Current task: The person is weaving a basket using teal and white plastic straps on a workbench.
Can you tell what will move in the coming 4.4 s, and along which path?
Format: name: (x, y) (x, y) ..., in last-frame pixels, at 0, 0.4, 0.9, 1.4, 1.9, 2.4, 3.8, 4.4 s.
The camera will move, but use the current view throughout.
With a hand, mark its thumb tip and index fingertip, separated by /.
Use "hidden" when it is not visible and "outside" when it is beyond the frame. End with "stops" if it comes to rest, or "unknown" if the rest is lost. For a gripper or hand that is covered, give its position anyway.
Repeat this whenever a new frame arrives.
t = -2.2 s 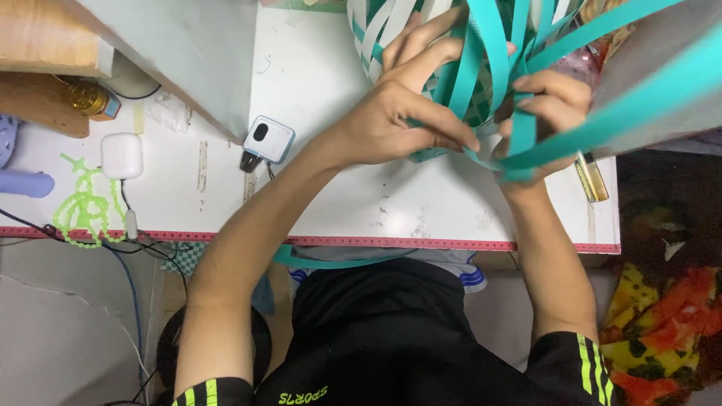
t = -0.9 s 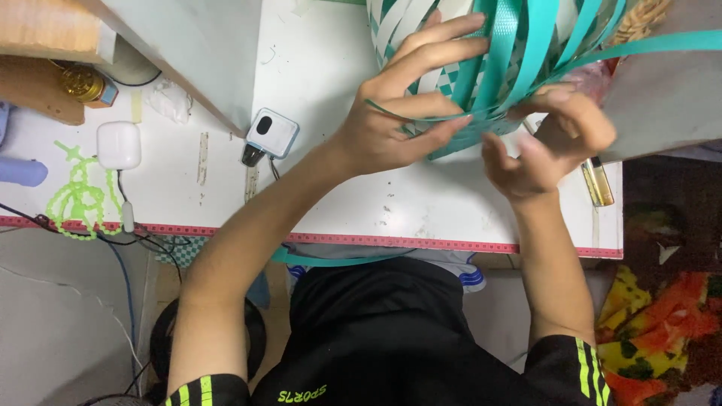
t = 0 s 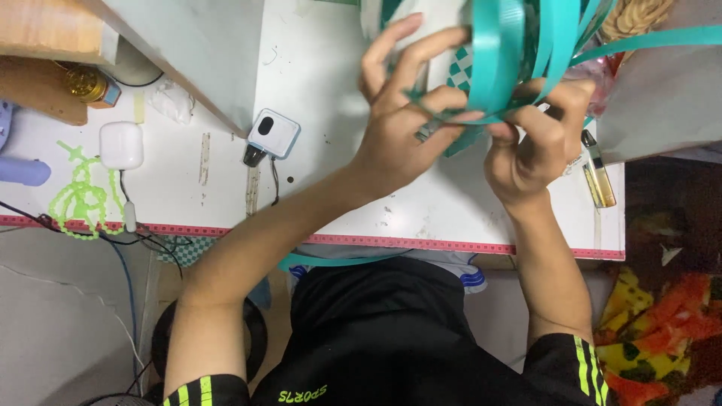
left hand: (481, 101)/(465, 112) (459, 119)/(454, 143) (452, 120)/(454, 123) (478, 123)/(469, 103) (448, 126)/(442, 106) (428, 125)/(403, 134) (446, 105)/(446, 107) (448, 107)/(440, 114)
right hand: (499, 125)/(511, 114) (521, 125)/(526, 111) (537, 114)/(541, 109) (518, 117)/(518, 106) (513, 116)/(512, 103) (485, 109)/(469, 109) (516, 87)/(507, 88) (538, 115)/(543, 114)

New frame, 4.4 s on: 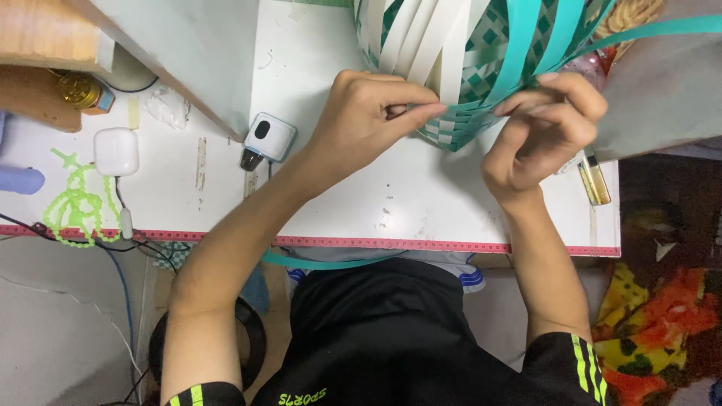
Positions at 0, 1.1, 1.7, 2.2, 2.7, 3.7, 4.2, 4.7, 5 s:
teal and white woven basket: (472, 59) (469, 58) (467, 60) (462, 61) (454, 61) stops
long teal plastic strap: (564, 59) (553, 64) (545, 66) (536, 65) (530, 66) (538, 65) stops
left hand: (444, 109)/(436, 116) (433, 86)/(433, 72) (451, 92)/(451, 71) (420, 117)/(416, 121) (403, 127)/(408, 133) (432, 94)/(423, 97) (433, 97)/(423, 99) (423, 103)/(418, 99) (406, 84)/(427, 74)
right hand: (533, 115)/(538, 114) (471, 107)/(473, 102) (482, 111)/(481, 102) (480, 113)/(482, 107) (481, 114)/(484, 111) (480, 106)/(483, 90) (478, 104)/(489, 101) (486, 103)/(497, 106) (483, 109)/(491, 109)

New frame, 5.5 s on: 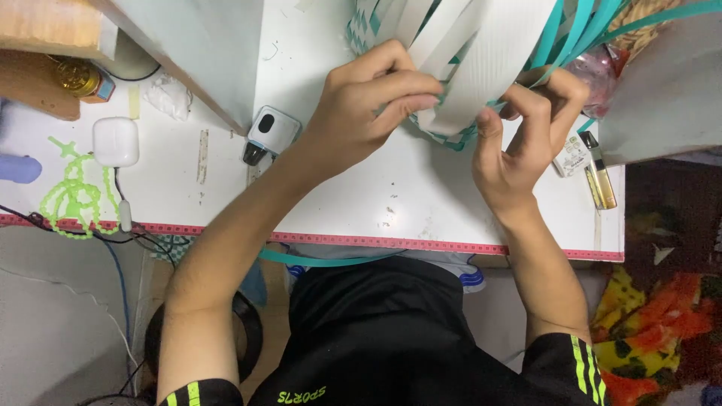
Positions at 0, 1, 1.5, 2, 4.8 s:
teal and white woven basket: (463, 56) (468, 58) (488, 55) (494, 58) (478, 66)
long teal plastic strap: (555, 65) (510, 60) (539, 37) hidden (554, 42)
left hand: (427, 92)/(428, 94) (412, 46)/(398, 46) (445, 21)/(433, 19) unknown
right hand: (489, 105)/(496, 92) (503, 80)/(524, 45) (527, 65)/(570, 14) (519, 94)/(661, 41) (491, 100)/(588, 9)

